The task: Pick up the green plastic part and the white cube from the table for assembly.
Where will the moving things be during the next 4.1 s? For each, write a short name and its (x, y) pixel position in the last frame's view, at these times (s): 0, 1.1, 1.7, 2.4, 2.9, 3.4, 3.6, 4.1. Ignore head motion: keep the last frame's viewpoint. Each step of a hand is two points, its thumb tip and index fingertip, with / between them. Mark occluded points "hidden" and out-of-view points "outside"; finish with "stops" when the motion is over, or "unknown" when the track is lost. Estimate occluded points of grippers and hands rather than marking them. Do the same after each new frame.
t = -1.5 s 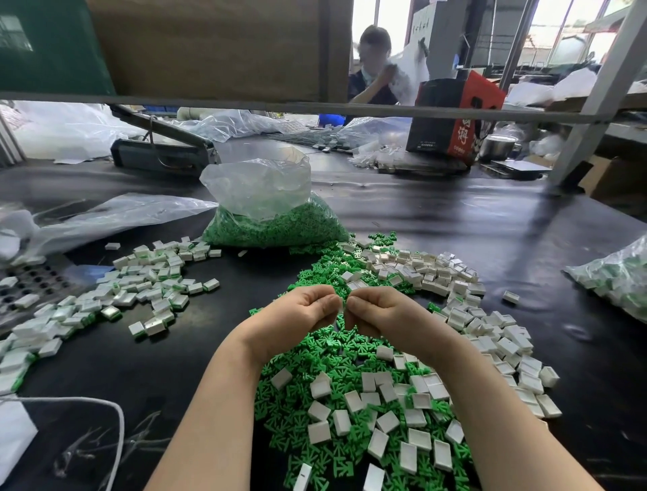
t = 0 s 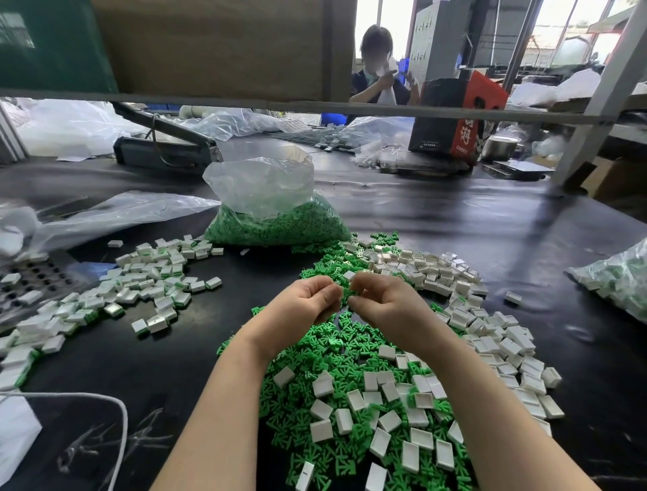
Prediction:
left hand: (341, 288)/(337, 308) (349, 305)/(345, 318) (349, 304)/(344, 317) (350, 311)/(347, 326) (348, 290)/(343, 312) (348, 290)/(341, 310) (351, 289)/(350, 310) (346, 288)/(339, 311)
right hand: (346, 299)/(354, 306) (349, 312)/(353, 326) (348, 310)/(353, 331) (350, 319)/(352, 335) (349, 302)/(350, 315) (349, 302)/(352, 318) (349, 303)/(342, 317) (348, 301)/(352, 317)

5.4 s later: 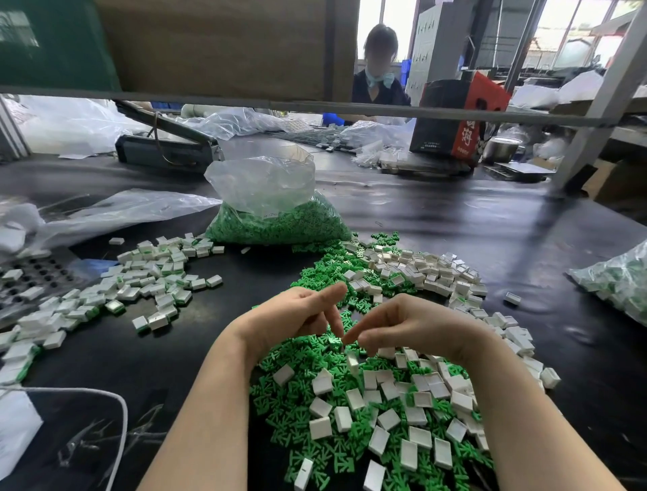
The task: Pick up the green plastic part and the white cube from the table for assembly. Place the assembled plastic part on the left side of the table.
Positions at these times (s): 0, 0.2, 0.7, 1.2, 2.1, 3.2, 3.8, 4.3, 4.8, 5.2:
left hand: (353, 285)/(346, 334) (350, 296)/(357, 307) (339, 302)/(338, 278) (362, 322)/(362, 288) (364, 289)/(363, 282) (349, 279)/(343, 272) (348, 274)/(346, 270) stops
right hand: (355, 342)/(345, 342) (363, 302)/(355, 311) (402, 302)/(407, 271) (381, 296)/(370, 288) (357, 282)/(357, 277) (352, 295)/(350, 289) (365, 275)/(366, 269) (367, 265)/(367, 268) (370, 268)/(372, 268) (364, 269)/(358, 258)

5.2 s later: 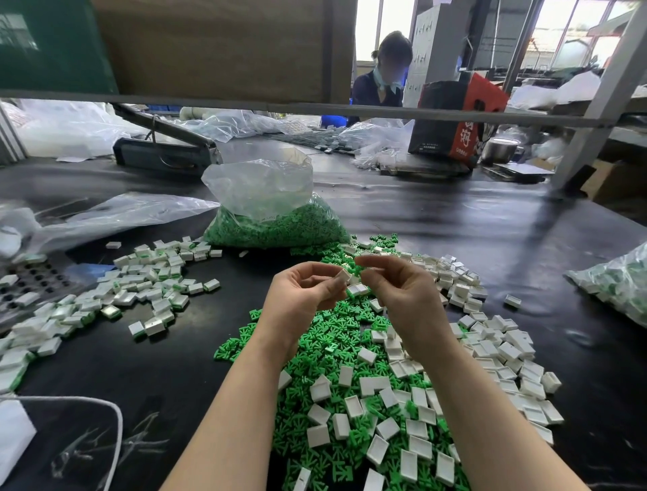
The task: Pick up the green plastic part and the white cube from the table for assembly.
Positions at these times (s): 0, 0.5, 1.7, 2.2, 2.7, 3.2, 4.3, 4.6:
white plastic cube: (344, 275) (349, 278) hidden hidden (354, 291) hidden (346, 294) (347, 293)
left hand: (349, 277)/(348, 274) (346, 281)/(348, 275) (353, 313)/(352, 326) (355, 322)/(345, 335) (353, 294)/(352, 315) (357, 306)/(353, 324) (346, 299)/(338, 320) (344, 291)/(338, 313)
right hand: (362, 273)/(356, 262) (354, 282)/(354, 277) (353, 314)/(366, 334) (349, 323)/(362, 343) (355, 300)/(357, 318) (350, 311)/(364, 329) (346, 304)/(354, 323) (346, 294)/(353, 315)

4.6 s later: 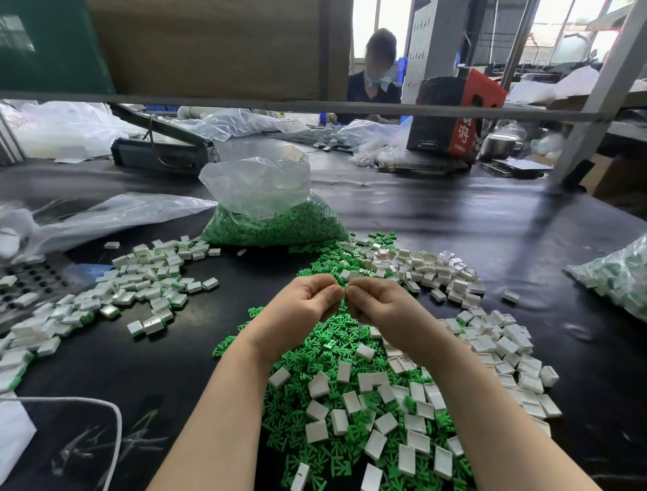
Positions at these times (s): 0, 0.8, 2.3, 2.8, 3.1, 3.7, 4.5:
left hand: (341, 288)/(336, 310) (346, 291)/(343, 309) (346, 289)/(341, 310) (345, 287)/(341, 302) (340, 283)/(334, 302) (340, 283)/(333, 307) (349, 300)/(344, 319)
right hand: (343, 291)/(351, 312) (351, 290)/(357, 312) (349, 294)/(358, 315) (346, 291)/(353, 312) (352, 283)/(355, 305) (345, 290)/(351, 305) (345, 309)/(350, 324)

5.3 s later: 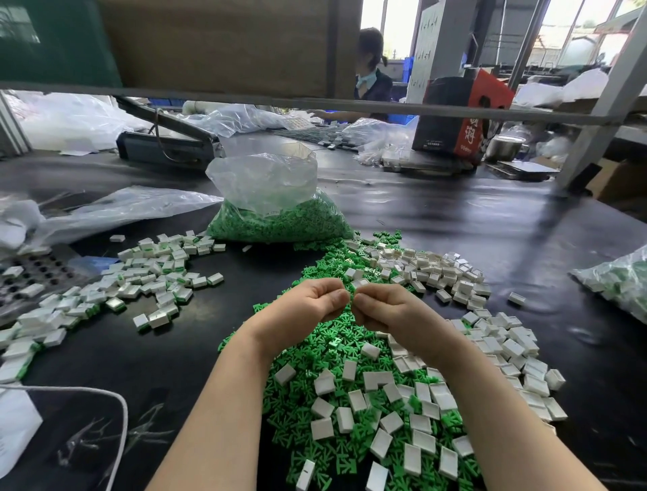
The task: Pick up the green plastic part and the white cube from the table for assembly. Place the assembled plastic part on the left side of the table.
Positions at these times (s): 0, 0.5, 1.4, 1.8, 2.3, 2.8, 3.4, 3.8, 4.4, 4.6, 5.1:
left hand: (350, 296)/(349, 311) (353, 299)/(349, 314) (350, 289)/(353, 291) (357, 286)/(359, 284) (354, 287)/(355, 294) (366, 287)/(361, 293) (360, 283)/(359, 290) (262, 266)/(267, 271) (177, 269)/(199, 259) (241, 258)/(256, 255) (327, 283)/(335, 284)
right hand: (352, 300)/(357, 318) (352, 304)/(359, 324) (369, 269)/(355, 309) (359, 272)/(340, 305) (353, 282)/(334, 298) (353, 284)/(334, 291) (353, 275)/(334, 298) (366, 270)/(377, 306) (381, 290)/(382, 289) (377, 298)/(383, 295) (368, 300)/(373, 298)

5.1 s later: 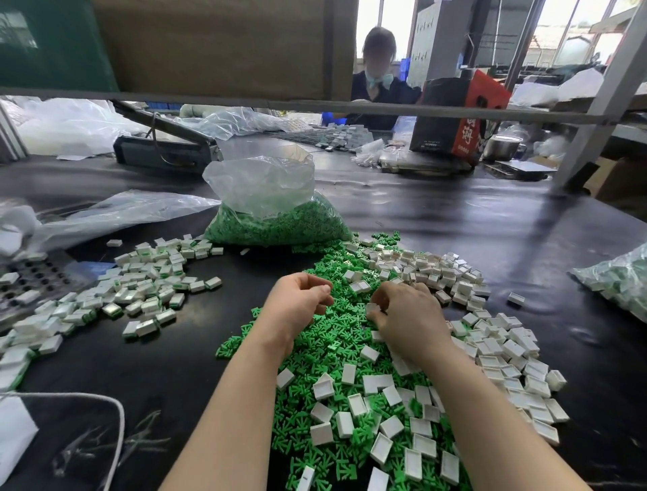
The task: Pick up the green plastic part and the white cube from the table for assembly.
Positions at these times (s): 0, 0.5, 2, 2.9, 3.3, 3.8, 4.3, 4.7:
white plastic cube: hidden (350, 282) (338, 275) (349, 276) (351, 288) (353, 301) (350, 309) (347, 303)
green plastic part: hidden hidden (361, 277) (358, 278) (354, 290) (354, 296) hidden hidden
left hand: (325, 285)/(333, 286) (352, 289)/(348, 281) (339, 276)/(338, 275) (350, 277)/(348, 276) (347, 288)/(347, 298) (352, 299)/(348, 315) (348, 313)/(342, 323) (346, 304)/(347, 318)
right hand: (367, 302)/(372, 301) (355, 295)/(354, 279) (365, 279)/(364, 272) (360, 274)/(360, 277) (357, 289)/(361, 307) (355, 303)/(358, 320) (345, 313)/(361, 335) (346, 306)/(358, 328)

